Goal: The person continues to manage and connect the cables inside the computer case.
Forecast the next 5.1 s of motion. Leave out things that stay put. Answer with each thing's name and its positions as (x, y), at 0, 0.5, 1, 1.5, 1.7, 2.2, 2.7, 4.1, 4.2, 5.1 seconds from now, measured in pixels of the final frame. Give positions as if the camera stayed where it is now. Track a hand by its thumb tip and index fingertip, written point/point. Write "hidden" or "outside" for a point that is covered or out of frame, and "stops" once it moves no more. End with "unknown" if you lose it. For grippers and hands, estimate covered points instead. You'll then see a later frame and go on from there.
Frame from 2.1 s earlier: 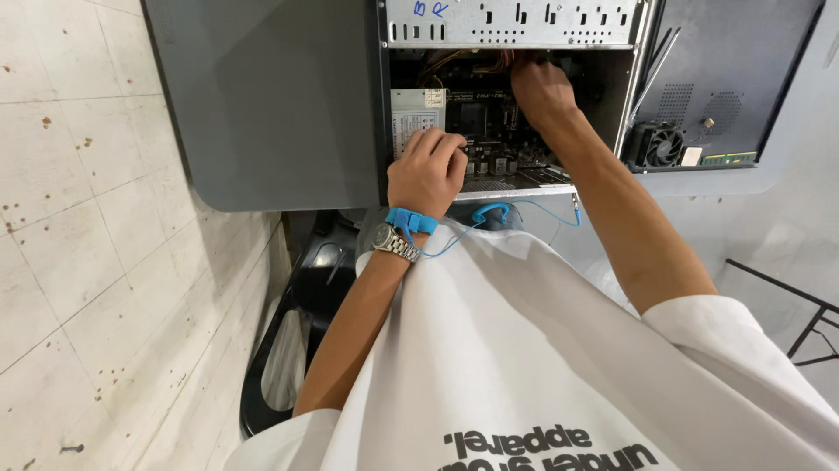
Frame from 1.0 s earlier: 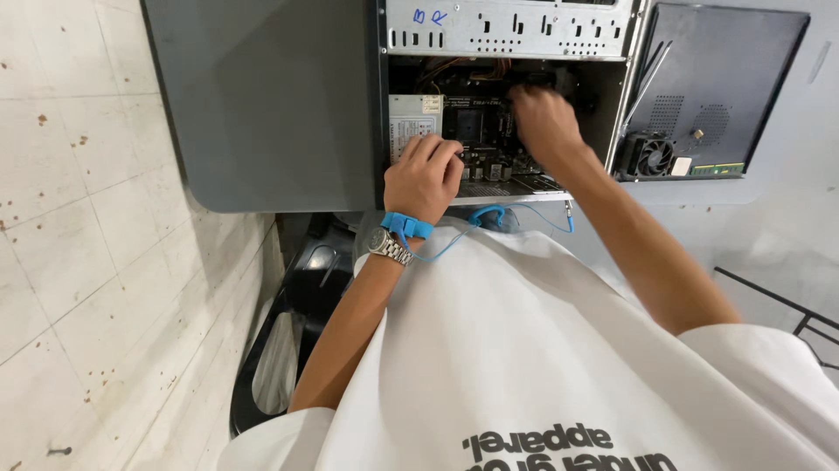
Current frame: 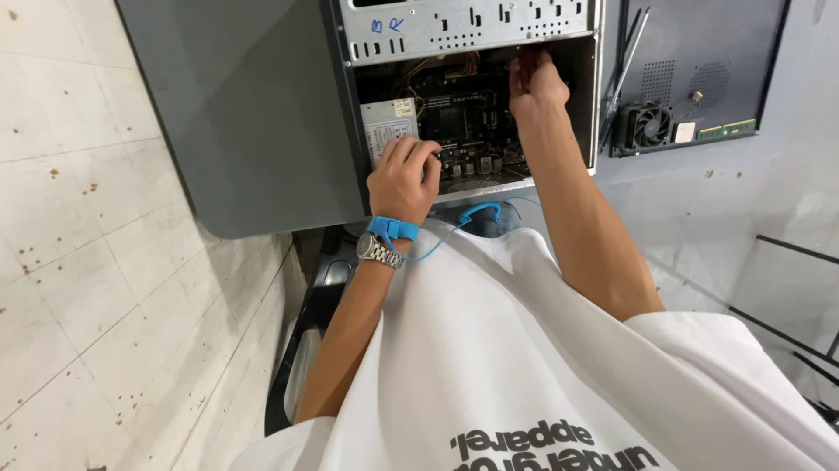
black SATA cable: hidden hidden hidden (551, 92) (563, 114) (826, 82) (810, 96) (739, 84) stops
left hand: (426, 157)/(438, 158) (428, 158)/(438, 157) (428, 157)/(437, 157) (428, 155)/(439, 160) (428, 154)/(438, 159) (430, 151)/(443, 153) (426, 155)/(436, 158) (422, 153)/(435, 150) (417, 151)/(433, 147) (425, 141)/(412, 94)
right hand: (546, 55)/(533, 60) (539, 67)/(538, 57) (546, 80)/(536, 63) (519, 109)/(509, 115) (534, 161)/(536, 154) (767, 126)/(756, 129) (780, 115)/(785, 125) (593, 96)/(586, 89) (585, 102)/(590, 78) (564, 120)/(559, 107)

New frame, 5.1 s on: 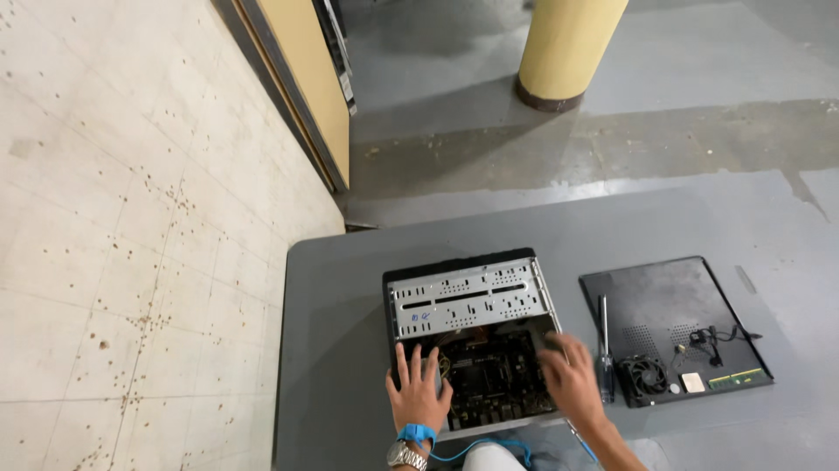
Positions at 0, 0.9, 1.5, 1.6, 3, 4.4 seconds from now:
right hand: (547, 370)/(540, 360) (518, 328)/(517, 311) (515, 330)/(524, 326) (514, 329)/(525, 330) (509, 319)/(510, 324) (530, 382)/(544, 402)

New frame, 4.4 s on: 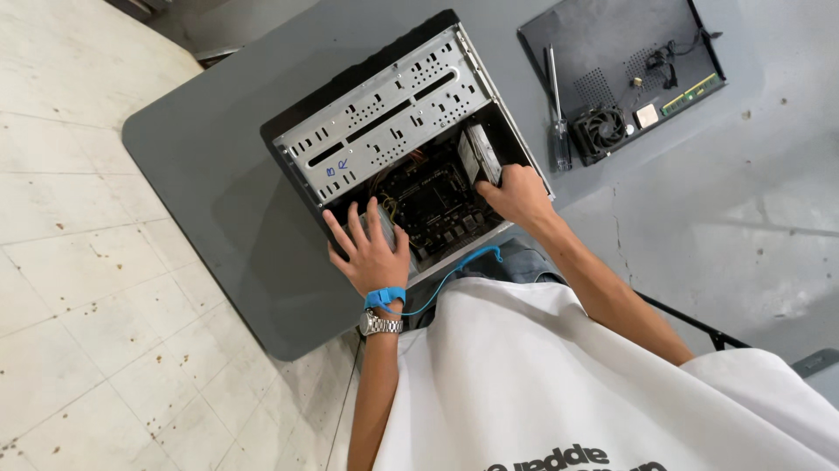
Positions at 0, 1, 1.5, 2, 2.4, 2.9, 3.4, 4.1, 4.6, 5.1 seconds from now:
silver hard drive: (480, 154) (666, 80) (599, 54) (574, 65) (575, 68) stops
right hand: (486, 192)/(505, 207) (679, 109)/(678, 102) (622, 66)/(620, 63) (571, 91)/(598, 41) (564, 111)/(596, 46) (571, 78)/(570, 67) (533, 136)/(531, 165) (480, 160)/(480, 167) (484, 179)/(486, 183) (488, 175)/(483, 176)

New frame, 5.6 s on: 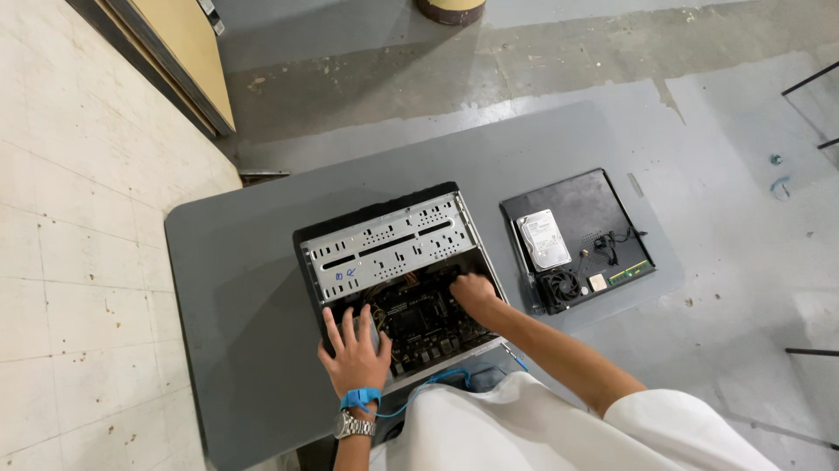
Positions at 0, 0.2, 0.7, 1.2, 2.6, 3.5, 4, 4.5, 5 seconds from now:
right hand: (471, 304)/(465, 304) (469, 303)/(467, 313) (459, 287)/(460, 292) (474, 316)/(473, 319) (470, 318)/(467, 323) (487, 301)/(486, 299) (486, 305)/(487, 310) (459, 308)/(460, 308) (458, 301)/(456, 301)

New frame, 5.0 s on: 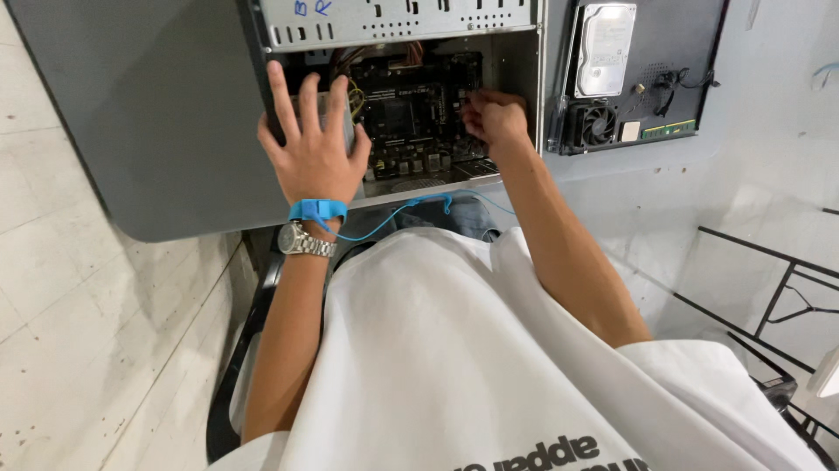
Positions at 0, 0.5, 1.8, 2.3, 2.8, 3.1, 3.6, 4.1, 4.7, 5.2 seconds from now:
left hand: (352, 133)/(341, 88) (367, 119)/(357, 81) (351, 178)/(306, 152) (352, 175)/(308, 149) (356, 175)/(308, 127) (351, 174)/(304, 143) (355, 173)/(306, 131) unknown
right hand: (472, 102)/(467, 100) (485, 101)/(483, 104) (470, 123)/(467, 129) (468, 124)/(469, 131) (468, 123)/(466, 129) (468, 121)/(467, 127) (469, 121)/(464, 126) (473, 123)/(467, 130) (478, 116)/(472, 120) (488, 112)/(480, 115)

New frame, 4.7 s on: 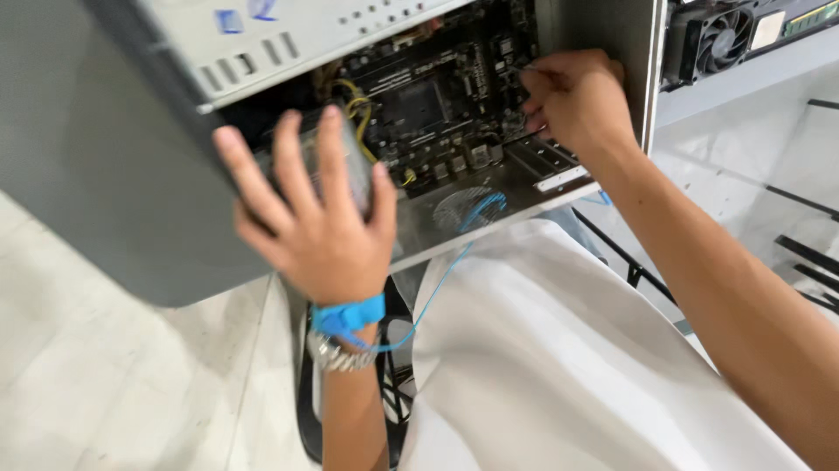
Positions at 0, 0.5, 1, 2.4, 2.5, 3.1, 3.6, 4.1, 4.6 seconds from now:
thin wire with small black connector: (520, 72) (531, 62) (535, 57) (540, 66) (538, 70) (534, 79) (531, 87) stops
left hand: (376, 166)/(335, 117) (357, 176)/(328, 121) (358, 182)/(327, 124) (354, 181)/(324, 129) (355, 182)/(324, 129) (501, 113)/(521, 83) (522, 90)/(532, 66) (533, 75)/(533, 57) (528, 83)/(535, 65)
right hand: (530, 81)/(521, 87) (545, 71)/(532, 75) (562, 69)/(543, 65) (565, 59)/(547, 66) (568, 66)/(548, 63) (548, 74)/(544, 70) (548, 85)/(542, 80) (545, 88)/(535, 83) (553, 98)/(537, 100)

